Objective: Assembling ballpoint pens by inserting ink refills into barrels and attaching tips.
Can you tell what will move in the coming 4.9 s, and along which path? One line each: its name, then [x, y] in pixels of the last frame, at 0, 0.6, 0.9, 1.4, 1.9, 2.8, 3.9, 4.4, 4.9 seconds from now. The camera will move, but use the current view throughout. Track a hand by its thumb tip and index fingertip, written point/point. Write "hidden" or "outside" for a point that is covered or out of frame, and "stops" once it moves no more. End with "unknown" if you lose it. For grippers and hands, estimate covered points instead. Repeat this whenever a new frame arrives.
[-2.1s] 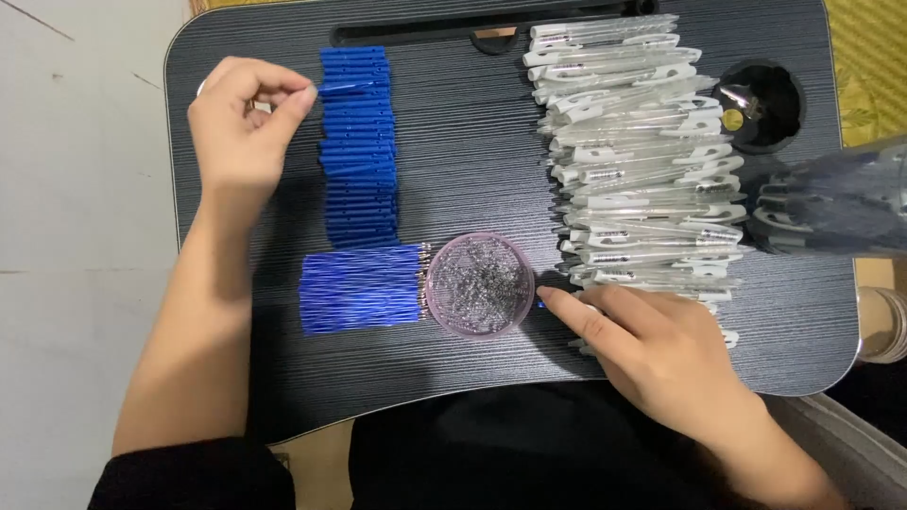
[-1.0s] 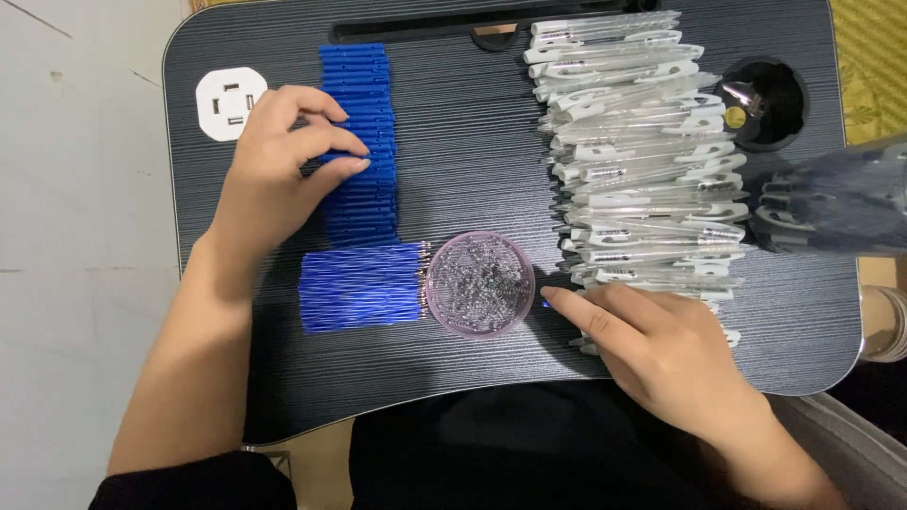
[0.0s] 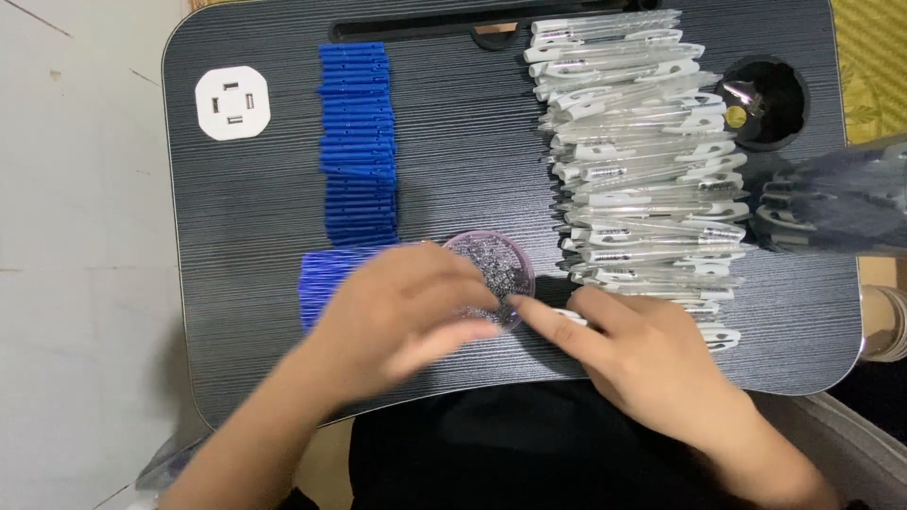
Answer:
thin blue ink refill: [512, 315] [498, 322] [491, 326] [351, 285] [358, 291] hidden hidden hidden hidden
clear pen barrel with white clip: [571, 317] [559, 310] [553, 307] [543, 301] [554, 290] [683, 213] [648, 209] stops
left hand: [494, 334]/[484, 302] [499, 344]/[491, 310] [457, 335]/[459, 321] [275, 295]/[262, 285] [287, 299]/[277, 293] [302, 298]/[290, 283] [304, 294]/[291, 282] [304, 291]/[291, 279] [320, 325]/[290, 299]
right hand: [570, 344]/[521, 297] [556, 365]/[495, 317] [565, 363]/[512, 312] [579, 326]/[554, 284] [576, 309]/[544, 274] [670, 219]/[674, 195] [739, 248]/[744, 226] unknown

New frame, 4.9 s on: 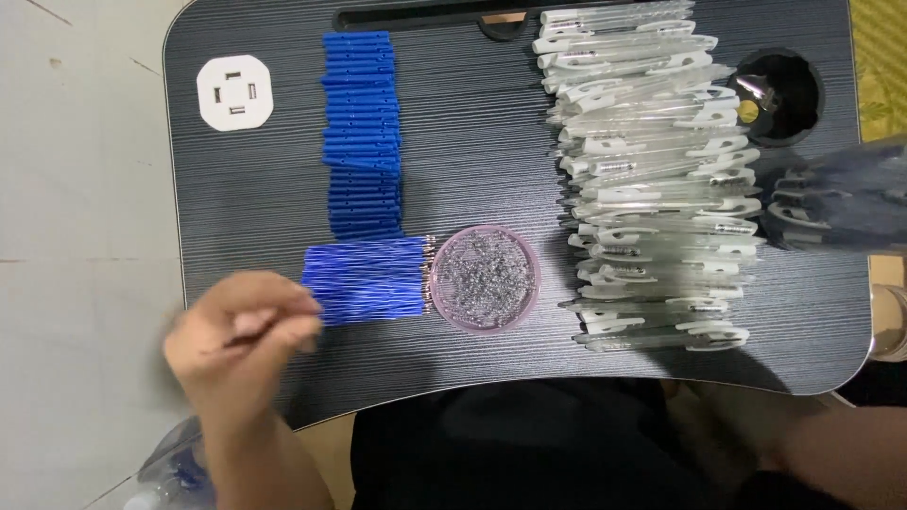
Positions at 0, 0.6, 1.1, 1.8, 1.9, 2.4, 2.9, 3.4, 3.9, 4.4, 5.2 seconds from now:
clear pen barrel with white clip: hidden [551, 409] [556, 390] [598, 348] [595, 346] [592, 343] [587, 342] [588, 338] [545, 321] [580, 321] [565, 287]
blue plastic pen plunger: hidden hidden hidden [405, 274] [393, 254] [352, 176] [368, 169] [360, 164] hidden hidden hidden
thin blue ink refill: hidden hidden hidden hidden hidden hidden hidden hidden hidden [509, 325] [364, 278]
left hand: [322, 322]/[292, 295] [513, 440]/[514, 417] [540, 394]/[529, 380] [375, 309]/[354, 292] [360, 285]/[342, 267] [313, 188]/[309, 181] [340, 182]/[335, 172] [320, 168]/[316, 157] [518, 355]/[524, 310] [485, 338]/[493, 327] [292, 283]/[291, 278]
right hand: [824, 422]/[755, 380] [552, 419]/[524, 402] [566, 397]/[542, 350] [601, 377]/[555, 329] [600, 378]/[551, 328] [592, 369]/[549, 327] [587, 369]/[544, 327] [588, 366]/[543, 323] [584, 331]/[560, 301] [608, 338]/[538, 301] [593, 311]/[528, 271]

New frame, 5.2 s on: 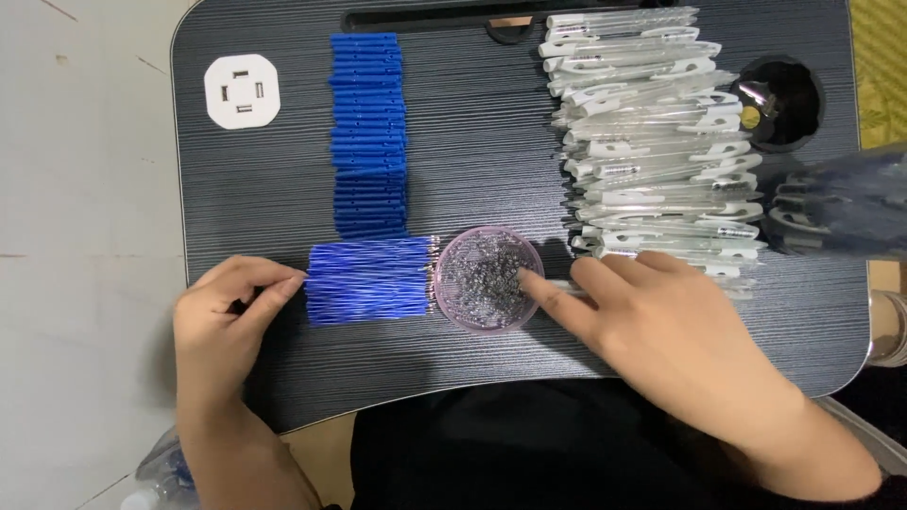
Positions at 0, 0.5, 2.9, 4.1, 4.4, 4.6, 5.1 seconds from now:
clear pen barrel with white clip: [570, 289] [643, 247] hidden hidden hidden hidden hidden
clear pen barrel with white clip: hidden hidden hidden [592, 349] [616, 327] [608, 320] [594, 337]
blue plastic pen plunger: hidden hidden hidden [505, 346] [493, 331] [493, 324] [498, 330]
thin blue ink refill: hidden hidden hidden [621, 351] [623, 327] [617, 321] [612, 338]
left hand: [297, 281]/[296, 277] [303, 284]/[304, 272] [382, 355]/[384, 315] [476, 356]/[469, 344] [459, 348]/[457, 332] [457, 337]/[453, 321] [457, 327]/[457, 329]
right hand: [598, 314]/[533, 272] [661, 263]/[659, 228] unknown

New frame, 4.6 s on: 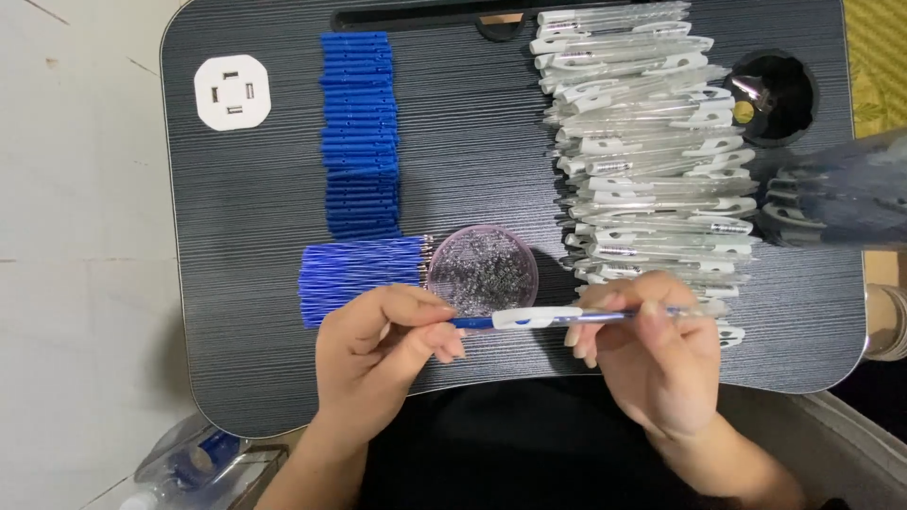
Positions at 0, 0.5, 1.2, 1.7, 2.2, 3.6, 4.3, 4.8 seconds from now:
clear pen barrel with white clip: [598, 316] [584, 332] [675, 277] [689, 273] [690, 274] [627, 300] [778, 239] [657, 111]
blue plastic pen plunger: [485, 322] [490, 328] [401, 297] [354, 257] [360, 181] stops
thin blue ink refill: [607, 316] [602, 333] [516, 286] [526, 276] [529, 274] [368, 283] hidden hidden
left hand: [449, 335]/[444, 319] [449, 325]/[449, 327] [352, 304]/[345, 298] [306, 274]/[292, 263] [332, 196]/[320, 186] [325, 288]/[315, 282] [304, 269]/[298, 256] [302, 265]/[293, 256]
right hand: [644, 309]/[616, 307] [618, 332]/[591, 326] [716, 271]/[690, 272] [731, 265]/[706, 265] [734, 267]/[708, 264] [629, 304]/[617, 293] [785, 239]/[849, 224] [672, 112]/[658, 99]

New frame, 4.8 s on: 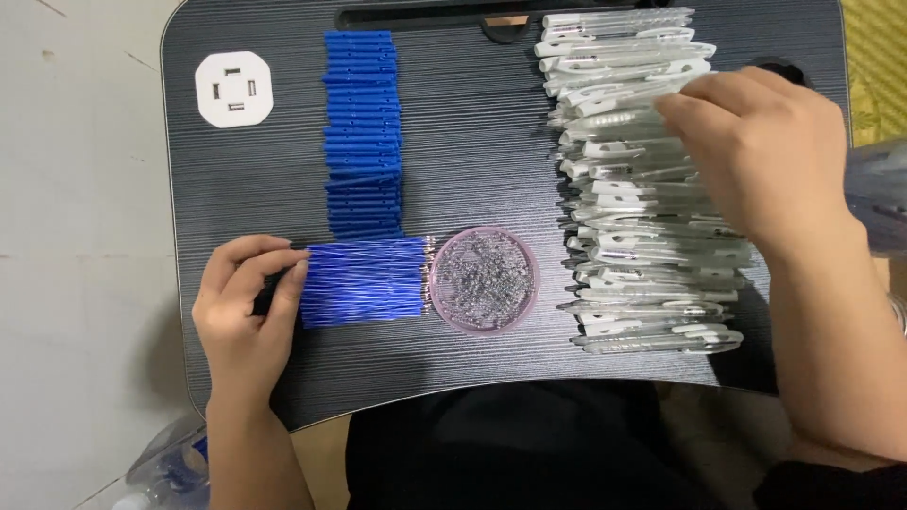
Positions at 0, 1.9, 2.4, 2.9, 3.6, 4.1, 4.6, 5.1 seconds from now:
clear pen barrel with white clip: hidden hidden hidden [693, 360] [643, 347] [701, 280] [712, 282] [643, 310]
blue plastic pen plunger: hidden hidden hidden [584, 388] [490, 329] [370, 293] [345, 293] [339, 295]
thin blue ink refill: hidden hidden hidden [718, 354] [628, 347] [488, 272] [463, 262] [456, 263]
left hand: [308, 264]/[299, 255] [300, 261]/[299, 263] [305, 272]/[304, 270] [540, 408]/[544, 389] [444, 322]/[447, 322] [321, 305]/[313, 303] [294, 309]/[284, 302] [292, 307]/[283, 301]

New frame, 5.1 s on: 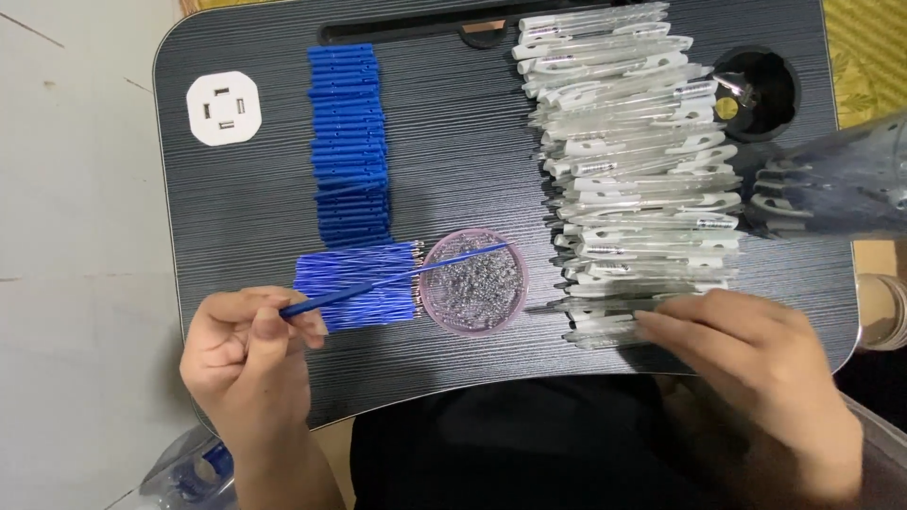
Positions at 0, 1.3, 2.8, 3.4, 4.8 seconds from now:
blue plastic pen plunger: [326, 299] [324, 293] [370, 299] [255, 287] hidden
thin blue ink refill: [441, 264] [439, 256] [477, 279] [434, 278] hidden
left hand: [280, 312]/[271, 306] [277, 308]/[268, 305] [318, 311]/[314, 306] [207, 306]/[197, 305] [259, 256]/[249, 256]
right hand: [666, 354]/[649, 322] [668, 357]/[662, 336] [590, 330]/[600, 257] [450, 290]/[444, 274] [457, 378]/[462, 357]

